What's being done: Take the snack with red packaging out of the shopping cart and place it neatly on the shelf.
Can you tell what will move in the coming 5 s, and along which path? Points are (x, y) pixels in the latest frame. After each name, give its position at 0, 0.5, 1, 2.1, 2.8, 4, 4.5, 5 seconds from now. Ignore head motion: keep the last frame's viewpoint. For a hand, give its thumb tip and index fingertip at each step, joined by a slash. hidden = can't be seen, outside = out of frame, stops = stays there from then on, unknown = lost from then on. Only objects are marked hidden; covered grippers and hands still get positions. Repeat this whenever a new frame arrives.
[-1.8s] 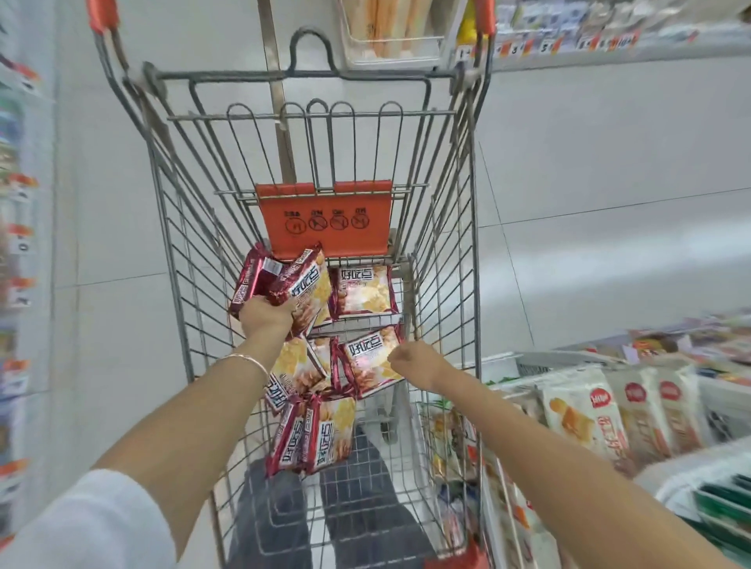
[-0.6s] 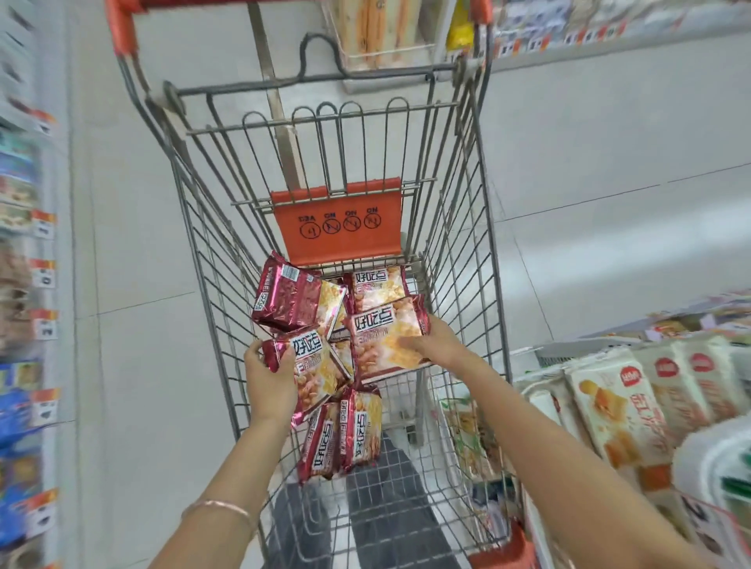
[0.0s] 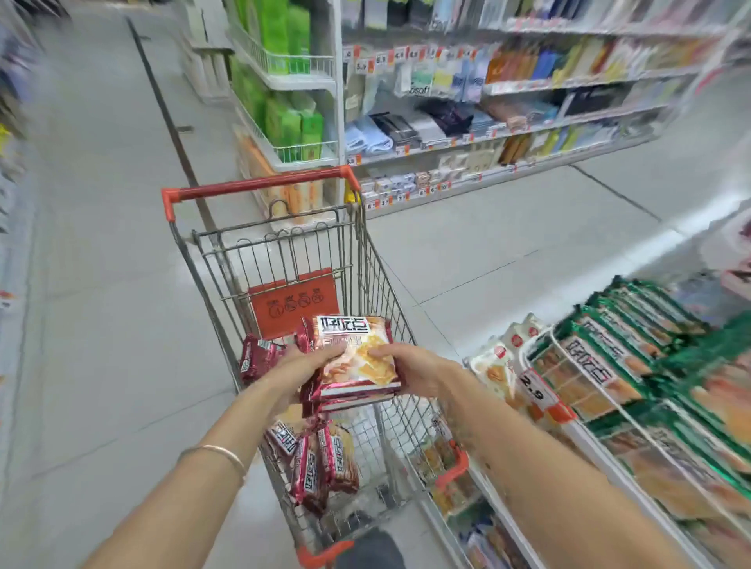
red biscuit packet: (312, 366) (713, 326) hidden hidden hidden hidden hidden hidden
red biscuit packet: (354, 355) outside hidden outside outside stops
left hand: (352, 344)/(291, 342) outside/(741, 240) unknown
right hand: (362, 360)/(362, 360) outside unknown

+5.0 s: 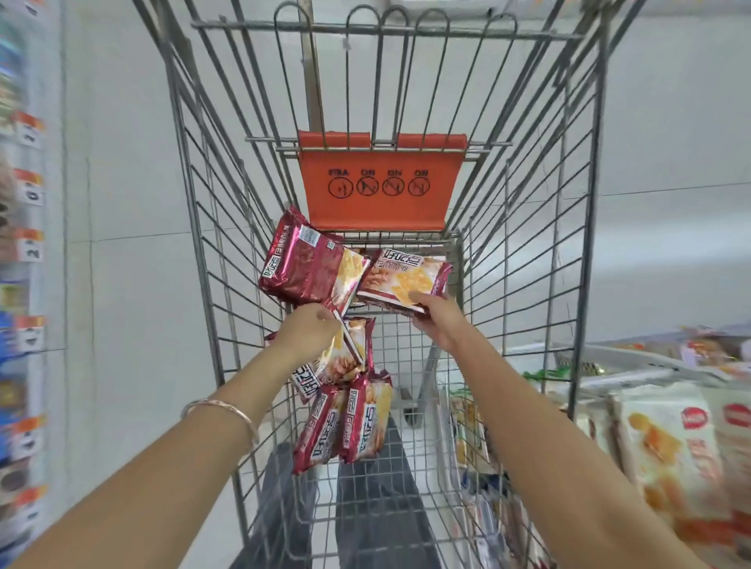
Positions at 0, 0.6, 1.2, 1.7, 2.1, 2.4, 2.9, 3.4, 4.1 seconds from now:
red biscuit packet: (402, 280) (323, 361) (339, 324) (341, 418) hidden hidden hidden hidden hidden
red biscuit packet: (367, 417) (367, 417) (406, 413) (409, 392) hidden hidden hidden hidden hidden
left hand: (340, 319)/(336, 330) (330, 338)/(301, 327) (354, 299)/(299, 267) (391, 398)/(324, 273) unknown
right hand: (405, 298)/(419, 301) (373, 432)/(363, 364) (422, 397)/(414, 393) (439, 420)/(406, 420) unknown

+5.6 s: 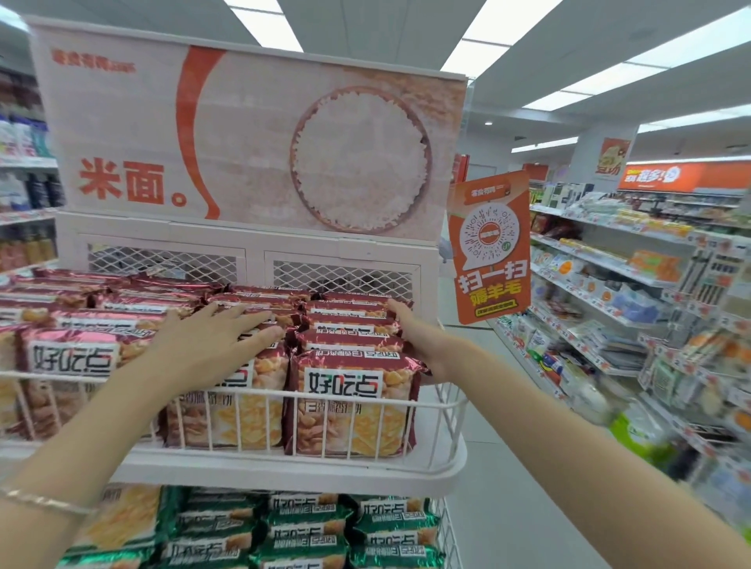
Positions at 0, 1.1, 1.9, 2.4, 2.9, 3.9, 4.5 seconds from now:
left hand: (280, 328)/(274, 307) (388, 316)/(347, 296) (365, 340)/(341, 315) (250, 339)/(245, 313) outside unknown
right hand: (384, 304)/(378, 349) (363, 289)/(396, 304) (352, 343)/(385, 320) (297, 353)/(291, 322) outside outside outside

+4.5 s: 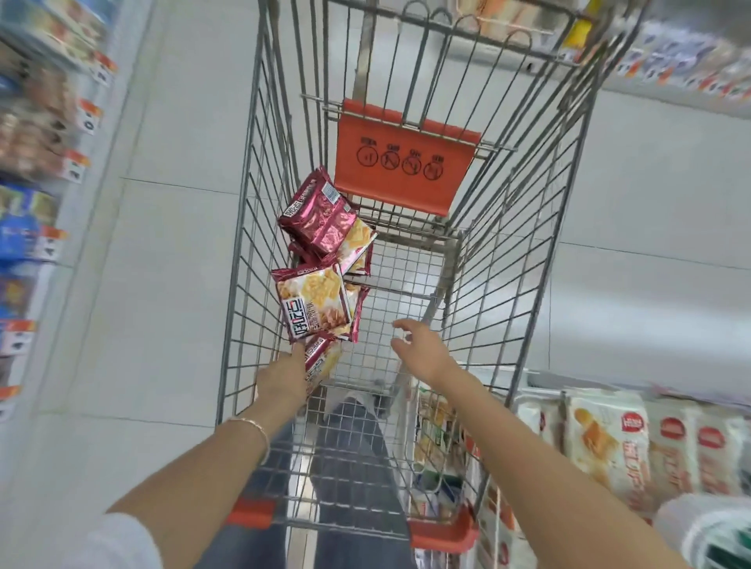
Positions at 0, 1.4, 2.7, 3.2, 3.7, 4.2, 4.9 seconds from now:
red biscuit packet: (317, 358) (335, 372) hidden hidden hidden hidden hidden
red biscuit packet: (313, 302) (369, 301) hidden hidden hidden hidden hidden
left hand: (304, 380)/(299, 354) (312, 329)/(328, 352) unknown
right hand: (396, 338)/(396, 321) (382, 309)/(383, 281) unknown

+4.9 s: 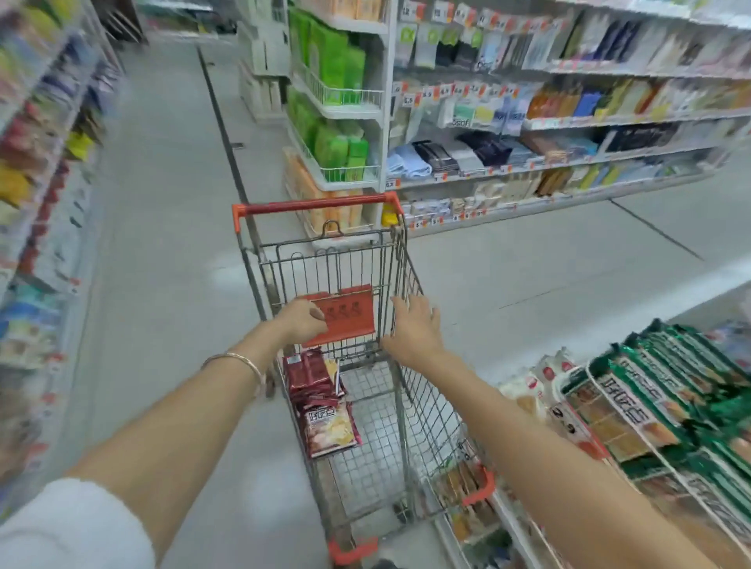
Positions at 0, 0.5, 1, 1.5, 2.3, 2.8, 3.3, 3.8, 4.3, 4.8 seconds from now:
red biscuit packet: (307, 372) (307, 372) (306, 375) (340, 374) (309, 370) (312, 358) (307, 361) (309, 357) (337, 335) hidden
red biscuit packet: (330, 428) (330, 428) (330, 428) (330, 428) (330, 428) (331, 423) (345, 421) (361, 353) (371, 328) (694, 215)
left hand: (326, 328)/(325, 322) (318, 356)/(322, 361) (315, 404)/(300, 358) (324, 375)/(325, 374) (315, 371)/(304, 367) (316, 361)/(305, 354) (312, 362)/(302, 359) (297, 336)/(292, 348) (368, 312)/(352, 323) (665, 185)/(656, 195)
right hand: (382, 337)/(397, 295) (371, 365)/(374, 359) (385, 386)/(382, 385) (377, 361)/(374, 365) (377, 432)/(372, 433) (346, 440)/(358, 426) (346, 430)/(357, 426) (372, 358)/(368, 360) (382, 328)/(380, 337) (704, 225)/(708, 223)

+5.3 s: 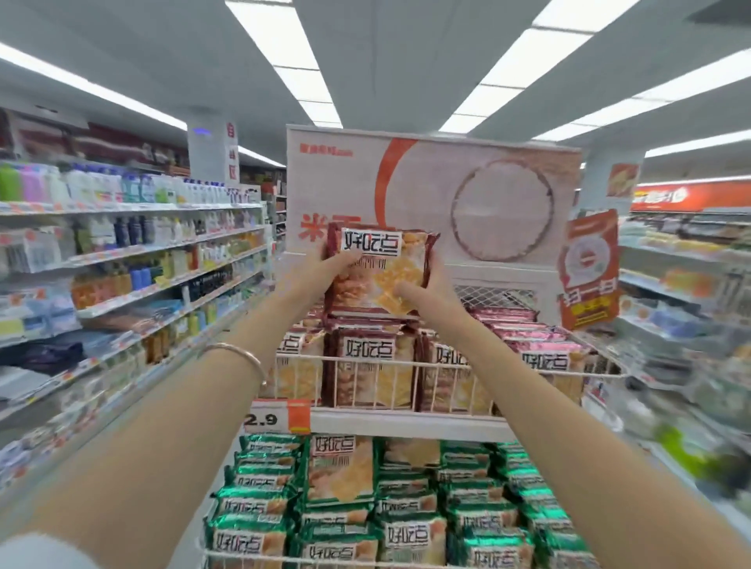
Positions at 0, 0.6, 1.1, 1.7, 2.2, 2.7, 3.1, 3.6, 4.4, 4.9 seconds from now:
red biscuit packet: (378, 273) (385, 288) (375, 291) (343, 303) hidden hidden hidden hidden hidden hidden
left hand: (370, 260)/(360, 250) (379, 303)/(337, 234) (364, 292)/(326, 242) outside outside outside outside outside outside outside
right hand: (388, 292)/(419, 249) (381, 306)/(427, 245) (368, 320)/(379, 266) outside outside outside outside outside outside outside

